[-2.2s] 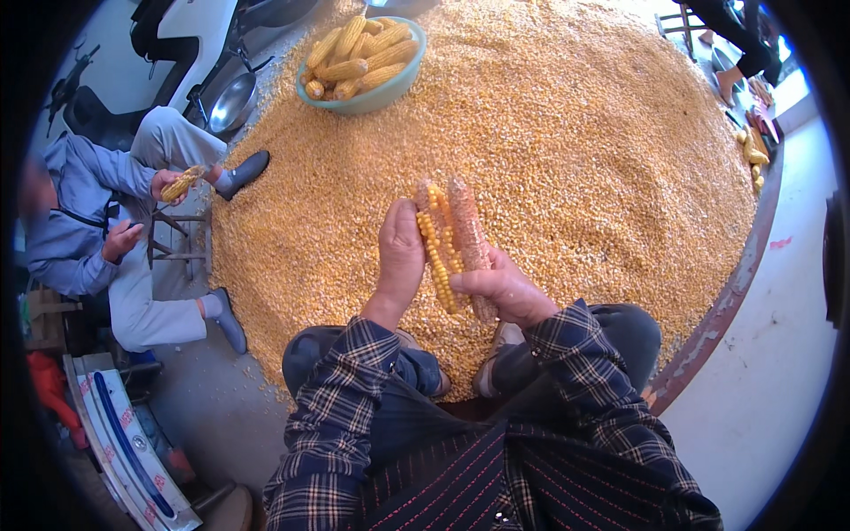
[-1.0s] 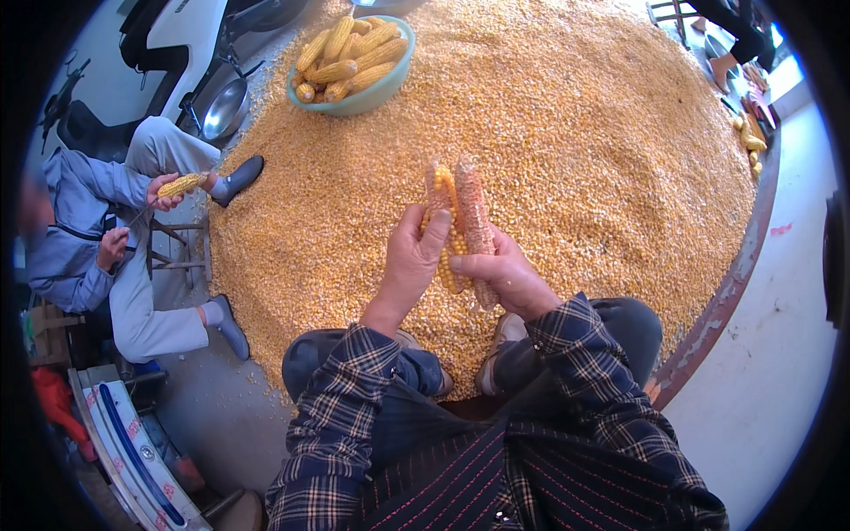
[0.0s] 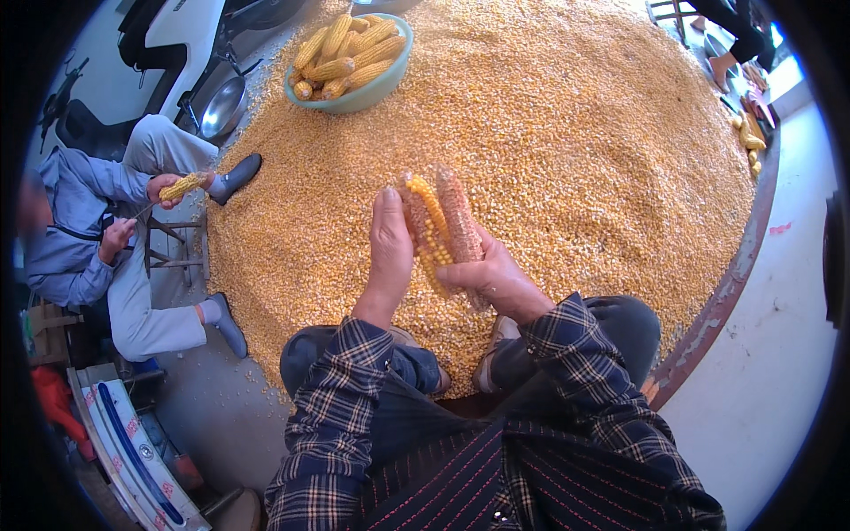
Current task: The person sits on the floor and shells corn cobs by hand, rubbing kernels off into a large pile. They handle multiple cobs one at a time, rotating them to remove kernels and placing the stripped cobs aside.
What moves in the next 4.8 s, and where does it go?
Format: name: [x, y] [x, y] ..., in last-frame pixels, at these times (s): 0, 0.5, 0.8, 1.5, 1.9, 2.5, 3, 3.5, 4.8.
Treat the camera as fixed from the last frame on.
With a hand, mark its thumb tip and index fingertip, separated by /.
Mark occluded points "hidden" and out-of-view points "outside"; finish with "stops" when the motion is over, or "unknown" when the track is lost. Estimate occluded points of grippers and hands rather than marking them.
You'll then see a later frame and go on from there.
bare reddish corn cob: [462, 236] [480, 229] [492, 222] [489, 219] [494, 215] [477, 225] [476, 224] [480, 225] [472, 216]
partly shelled corn cob: [429, 232] [442, 222] [455, 213] [452, 205] [456, 206] [399, 228] [409, 230] [419, 239] [429, 235]
left hand: [398, 189]/[415, 193] [422, 200]/[428, 212] [439, 212]/[448, 227] [458, 221]/[440, 226] [433, 212]/[432, 215] [384, 185]/[397, 199] [411, 192]/[406, 193] [417, 199]/[411, 202] [440, 206]/[435, 218]
right hand: [441, 273]/[437, 230] [461, 245]/[449, 234] [469, 234]/[456, 229] [460, 241]/[464, 221] [466, 239]/[466, 222] [448, 243]/[444, 232] [458, 220]/[445, 226] [468, 217]/[454, 225] [451, 219]/[448, 225]

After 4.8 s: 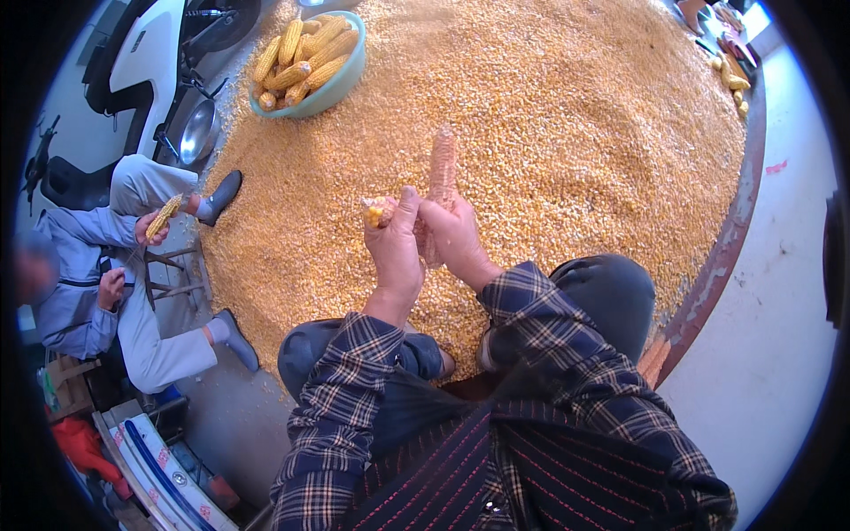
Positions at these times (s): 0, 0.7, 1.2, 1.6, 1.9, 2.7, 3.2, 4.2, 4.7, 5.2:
bare reddish corn cob: [440, 194] [446, 203] [429, 194] [459, 193] [435, 213] [432, 206] [447, 199] [449, 195] [450, 204] [433, 223]
partly shelled corn cob: [398, 220] [385, 221] [391, 218] [381, 218] [389, 224] [375, 217] [397, 228] [378, 226] [380, 232] [378, 235]
left hand: [404, 189]/[402, 202] [372, 187]/[372, 197] [402, 190]/[398, 193] [354, 176]/[365, 188] [383, 184]/[378, 188] [354, 174]/[360, 180] [391, 190]/[391, 201] [326, 189]/[333, 203] [341, 190]/[348, 202] [351, 194]/[355, 202]
right hand: [418, 201]/[418, 207] [429, 199]/[424, 208] [410, 198]/[399, 201] [441, 190]/[433, 197] [417, 214]/[411, 219] [413, 216]/[409, 216] [424, 208]/[417, 214] [428, 199]/[420, 206] [435, 199]/[418, 210] [420, 221]/[411, 231]

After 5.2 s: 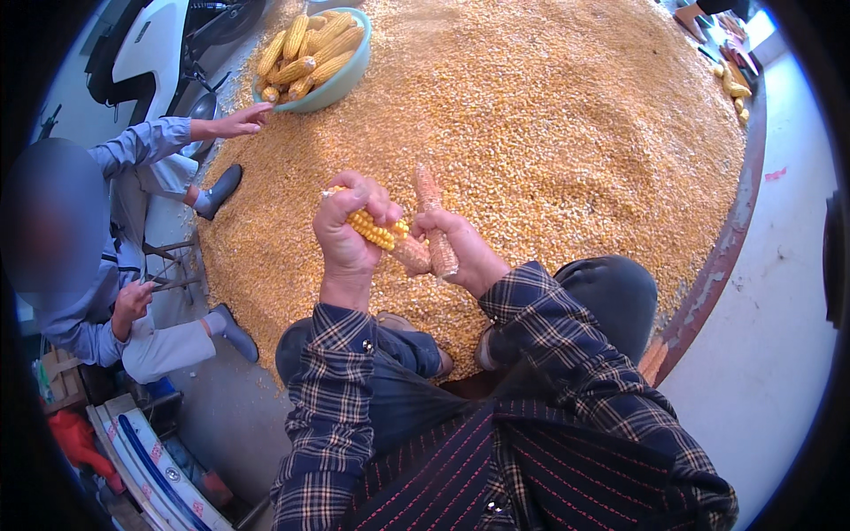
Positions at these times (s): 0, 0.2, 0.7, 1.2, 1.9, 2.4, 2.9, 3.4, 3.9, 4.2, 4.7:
bare reddish corn cob: [434, 220] [441, 208] [433, 212] [476, 175] [470, 168] [483, 169] [460, 179] [486, 171] [455, 188] [496, 165] [445, 209]
partly shelled corn cob: [380, 231] [368, 229] [379, 229] [419, 205] [448, 226] [443, 245] [446, 244] [452, 226] [447, 249] [432, 221] [404, 202]
left hand: [354, 188]/[358, 197] [329, 185]/[336, 197] [325, 173]/[342, 183] [390, 184]/[428, 193] [435, 209]/[458, 219] [428, 210]/[459, 249] [472, 269]/[466, 266] [468, 243]/[465, 222] [481, 266]/[475, 252] [438, 210]/[436, 214] [388, 179]/[403, 191]
right hand: [422, 218]/[412, 228] [423, 208]/[410, 216] [414, 217]/[403, 224] [455, 174]/[448, 171] [450, 168]/[447, 175] [477, 168]/[458, 173] [441, 190]/[443, 196] [473, 169]/[454, 162] [443, 193]/[445, 198] [481, 165]/[471, 159] [428, 222]/[417, 216]

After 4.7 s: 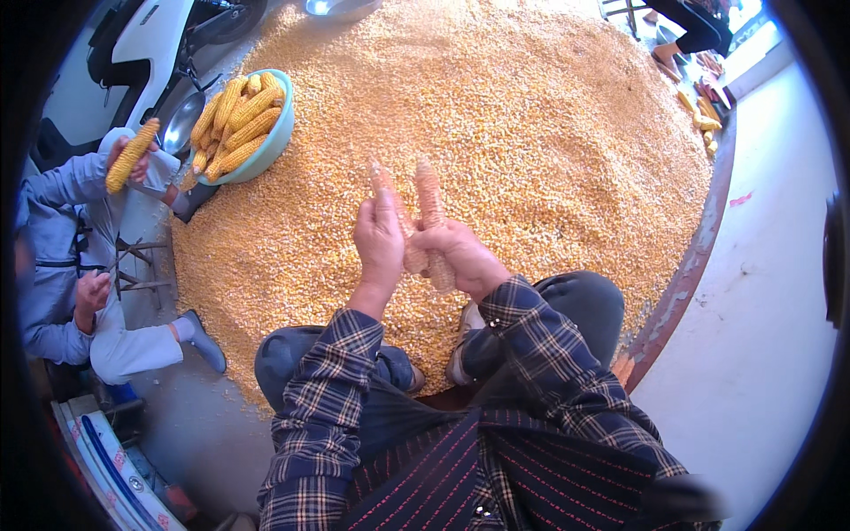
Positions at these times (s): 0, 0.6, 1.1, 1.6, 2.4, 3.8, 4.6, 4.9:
bare reddish corn cob: [434, 224] [670, 222] [646, 377] [657, 382] [528, 184] [496, 179] [487, 183] [489, 185]
partly shelled corn cob: [396, 215] [636, 195] [631, 380] [624, 398] hidden hidden hidden hidden
yellow corn cob with grooved rows: hidden hidden [438, 240] [438, 240] [415, 238] [456, 246] [449, 239] [450, 240]
left hand: [382, 192]/[394, 205] [455, 229]/[449, 213] [478, 283]/[480, 270] [462, 276]/[462, 267] [421, 253]/[403, 243] [456, 227]/[468, 235] [446, 217]/[456, 231] [451, 221]/[456, 230]
right hand: [418, 234]/[407, 229] [659, 222]/[644, 206] [634, 383]/[638, 384] [644, 388]/[651, 391] [511, 186]/[509, 187] [491, 182]/[454, 176] [467, 197]/[456, 189] [468, 196]/[454, 192]

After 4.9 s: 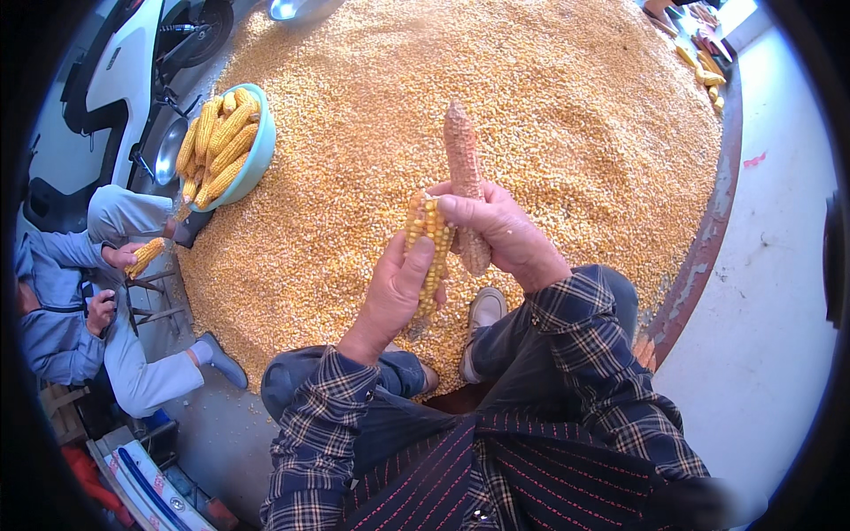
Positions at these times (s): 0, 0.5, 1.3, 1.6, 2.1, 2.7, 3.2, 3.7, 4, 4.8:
bare reddish corn cob: [466, 186] [472, 185] [455, 194] [464, 193] [466, 204] [460, 202] [461, 200] [466, 194] [458, 194] [468, 189]
yellow corn cob with grooved rows: [426, 259] [423, 258] [437, 266] [441, 272] [456, 276] [444, 277] [442, 273] [438, 279] [447, 276] [437, 269]
left hand: [425, 236]/[438, 239] [424, 236]/[436, 236] [458, 285]/[434, 250] [462, 286]/[445, 252] [469, 295]/[453, 260] [465, 286]/[458, 261] [462, 285]/[449, 255] [443, 286]/[468, 271] [469, 283]/[460, 265] [457, 271]/[454, 260]
right hand: [442, 205]/[430, 198] [444, 205]/[432, 195] [435, 208]/[434, 211] [445, 199]/[439, 208] [443, 196]/[445, 206] [441, 206]/[432, 218] [445, 191]/[440, 196] [448, 188]/[441, 205] [439, 194]/[436, 208] [456, 189]/[436, 203]

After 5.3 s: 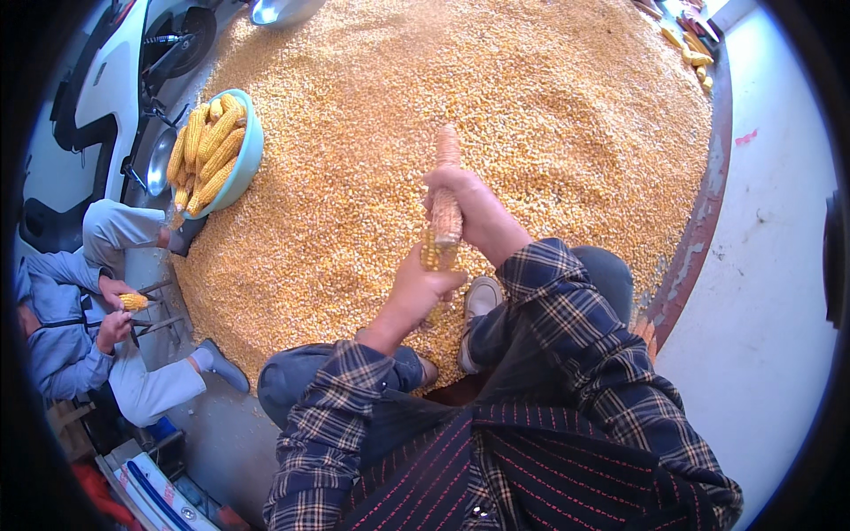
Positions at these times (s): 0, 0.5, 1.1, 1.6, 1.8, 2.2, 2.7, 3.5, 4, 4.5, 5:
bare reddish corn cob: [448, 185] [459, 178] [469, 168] [454, 172] [440, 182] [461, 173] [454, 168] [462, 166] [458, 169] [445, 172] [446, 175]
yellow corn cob with grooved rows: [436, 260] [432, 268] [420, 257] [430, 257] [429, 258] [425, 266] [434, 262] [405, 248] [413, 246] [395, 233] [393, 232]
left hand: [461, 276]/[450, 255] [449, 286]/[463, 272] [415, 272]/[450, 261] [456, 276]/[448, 262] [459, 274]/[444, 260] [422, 287]/[452, 279] [457, 280]/[457, 272] [420, 252]/[431, 245] [442, 258]/[429, 240] [414, 239]/[386, 214] [417, 232]/[393, 215]
right hand: [430, 173]/[427, 183] [444, 166]/[436, 183] [455, 154]/[439, 166] [434, 173]/[422, 191] [421, 179]/[419, 193] [452, 162]/[430, 176] [434, 178]/[428, 190] [438, 168]/[430, 170] [430, 174]/[430, 178] [418, 182]/[418, 178] [416, 181]/[427, 172]

